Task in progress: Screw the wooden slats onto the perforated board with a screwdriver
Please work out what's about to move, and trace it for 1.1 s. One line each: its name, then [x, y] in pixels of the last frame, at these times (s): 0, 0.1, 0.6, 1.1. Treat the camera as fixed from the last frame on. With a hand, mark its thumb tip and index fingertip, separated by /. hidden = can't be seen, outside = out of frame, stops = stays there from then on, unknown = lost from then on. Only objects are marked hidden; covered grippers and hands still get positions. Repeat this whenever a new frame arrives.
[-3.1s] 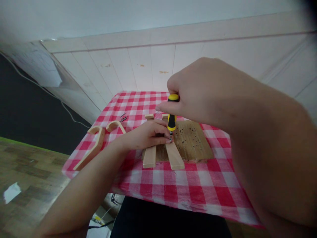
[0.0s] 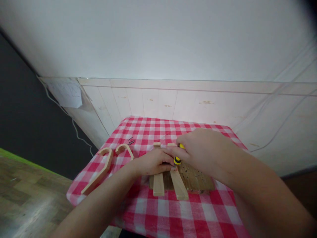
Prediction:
right hand: [175, 148]/[184, 156] [175, 149]/[183, 155] [170, 154]/[174, 159] [160, 141]/[183, 149]

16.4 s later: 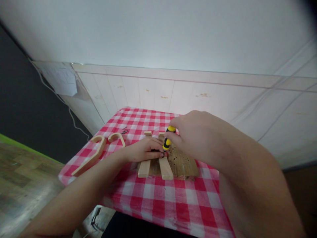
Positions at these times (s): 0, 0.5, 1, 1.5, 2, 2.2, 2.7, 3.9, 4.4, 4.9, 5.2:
right hand: [166, 131]/[178, 139] [170, 134]/[172, 139] [167, 136]/[167, 139] [162, 130]/[180, 135] [163, 129]/[177, 135] [159, 133]/[166, 137] [168, 145]/[172, 149] [163, 132]/[175, 136] [159, 132]/[173, 139] [164, 133]/[178, 139] [167, 135]/[169, 139]

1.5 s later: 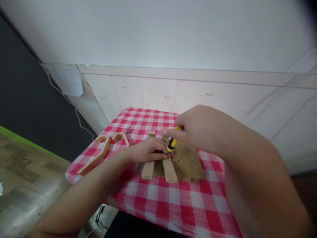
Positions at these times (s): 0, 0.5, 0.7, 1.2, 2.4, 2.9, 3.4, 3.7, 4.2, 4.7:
right hand: [167, 130]/[185, 135] [168, 129]/[182, 135] [163, 133]/[170, 137] [172, 146]/[177, 149] [167, 132]/[180, 136] [163, 132]/[177, 139] [168, 133]/[183, 139] [171, 135]/[174, 140] [172, 141]/[176, 144] [172, 141]/[174, 148]

